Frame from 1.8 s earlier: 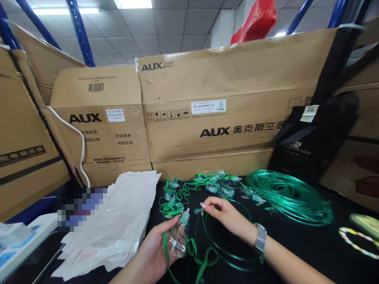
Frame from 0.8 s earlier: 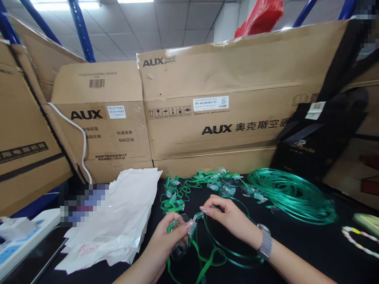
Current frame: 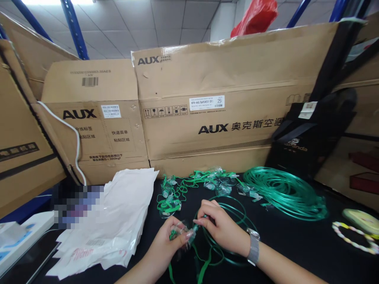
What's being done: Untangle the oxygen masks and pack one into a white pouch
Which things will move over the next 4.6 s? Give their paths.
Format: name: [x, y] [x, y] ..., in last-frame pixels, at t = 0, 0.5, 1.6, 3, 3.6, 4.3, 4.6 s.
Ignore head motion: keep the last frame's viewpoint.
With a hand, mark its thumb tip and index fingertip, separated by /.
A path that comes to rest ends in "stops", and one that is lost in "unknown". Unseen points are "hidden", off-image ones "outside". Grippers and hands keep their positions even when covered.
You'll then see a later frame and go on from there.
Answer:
clear oxygen mask with green strap: [184, 239] [185, 243] [184, 233] [181, 218] [187, 216] [187, 220] [189, 221]
left hand: [192, 231]/[184, 232] [194, 229]/[188, 235] [184, 218]/[188, 220] [184, 221]/[180, 203] [192, 231]/[185, 208] [188, 230]/[182, 208] [189, 230]/[185, 208]
right hand: [197, 218]/[202, 225] [196, 213]/[201, 222] [181, 253]/[179, 254] [189, 236]/[190, 225] [184, 236]/[192, 222] [185, 240]/[189, 223] [185, 241]/[188, 223]

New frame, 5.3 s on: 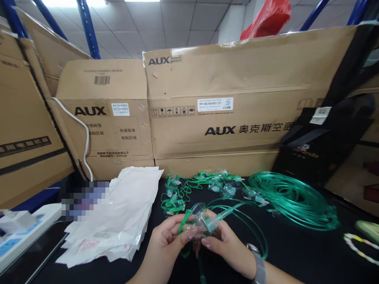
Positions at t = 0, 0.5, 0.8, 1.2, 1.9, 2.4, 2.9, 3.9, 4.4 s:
left hand: [194, 229]/[194, 217] [195, 230]/[191, 215] [195, 228]/[193, 216] [196, 233]/[192, 223] [193, 225]/[196, 230] [193, 229]/[196, 239] [194, 230]/[196, 238] [193, 224]/[194, 233] [200, 238]/[197, 232]
right hand: [202, 241]/[199, 229] [199, 232]/[198, 225] [199, 232]/[198, 226] [195, 238]/[198, 235] [189, 250]/[189, 237] [189, 252]/[188, 237] [190, 253]/[190, 239] [191, 248]/[190, 236] [192, 244]/[190, 235]

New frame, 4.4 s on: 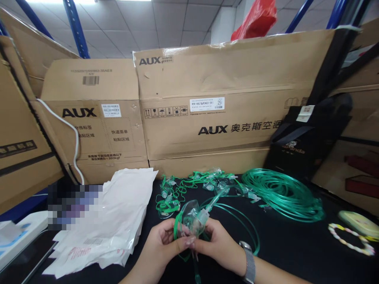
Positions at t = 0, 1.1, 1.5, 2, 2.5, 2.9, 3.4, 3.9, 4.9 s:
clear oxygen mask with green strap: [192, 221] [191, 221] [196, 237] [197, 238] [196, 239] [197, 241] [198, 246] [198, 243] [197, 242]
left hand: [193, 237]/[190, 232] [186, 226]/[185, 230] [191, 238]/[190, 245] [191, 236]/[190, 243] [193, 239]/[189, 245] [193, 238]/[191, 246] [196, 242]/[189, 252] [197, 245]/[196, 245] [191, 235]/[182, 242]
right hand: [186, 244]/[185, 235] [184, 269]/[207, 274] [194, 226]/[194, 220] [190, 218]/[199, 233] [190, 226]/[198, 231] [190, 223]/[197, 237] [189, 240]/[193, 240] [189, 235]/[193, 236] [191, 222]/[197, 228]

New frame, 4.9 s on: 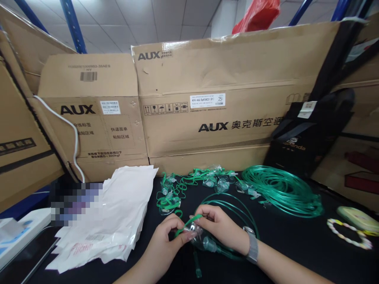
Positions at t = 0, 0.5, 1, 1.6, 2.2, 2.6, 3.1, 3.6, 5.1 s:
left hand: [192, 231]/[183, 237] [192, 231]/[188, 241] [192, 231]/[184, 242] [193, 233]/[181, 241] [196, 238]/[180, 243] [197, 239]/[186, 243] [196, 237]/[187, 244] [196, 238]/[187, 246] [196, 237]/[197, 248]
right hand: [191, 218]/[197, 224] [193, 219]/[196, 227] [193, 220]/[195, 229] [194, 221]/[194, 230] [189, 230]/[193, 234] [194, 232]/[195, 237] [189, 228]/[196, 232] [192, 230]/[195, 234] [189, 227]/[197, 233]

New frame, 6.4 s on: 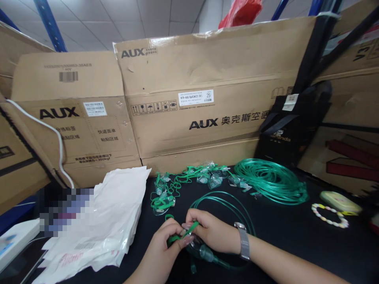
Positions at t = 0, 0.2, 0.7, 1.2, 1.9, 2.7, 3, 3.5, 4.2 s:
clear oxygen mask with green strap: [194, 244] [194, 245] [194, 244] [194, 243] [195, 246] [195, 257] [194, 255] [194, 250] [193, 245]
left hand: [192, 234]/[187, 245] [192, 236]/[186, 244] [191, 235]/[179, 244] [192, 237]/[183, 245] [195, 242]/[190, 246] [198, 262]/[195, 258] [197, 258]/[195, 252] [196, 242]/[197, 251] [194, 244]/[193, 247]
right hand: [188, 226]/[191, 230] [188, 229]/[191, 231] [181, 224]/[187, 229] [183, 229]/[186, 230] [183, 232]/[188, 232] [186, 243]/[186, 245] [184, 241]/[187, 241] [185, 236]/[187, 236] [181, 226]/[189, 228]

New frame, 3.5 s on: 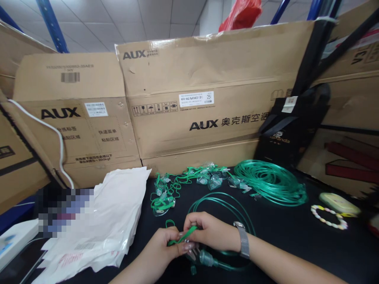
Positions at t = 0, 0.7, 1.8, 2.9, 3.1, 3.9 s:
clear oxygen mask with green strap: [194, 251] [193, 246] [194, 247] [195, 245] stops
left hand: [196, 242]/[196, 252] [194, 245]/[193, 248] [194, 238]/[190, 249] [193, 238]/[186, 246] [190, 234]/[183, 241] [192, 238]/[187, 241]
right hand: [185, 237]/[187, 237] [181, 226]/[189, 228] [182, 232]/[189, 234] [186, 231]/[190, 230] [184, 225]/[188, 228] [182, 218]/[186, 217]

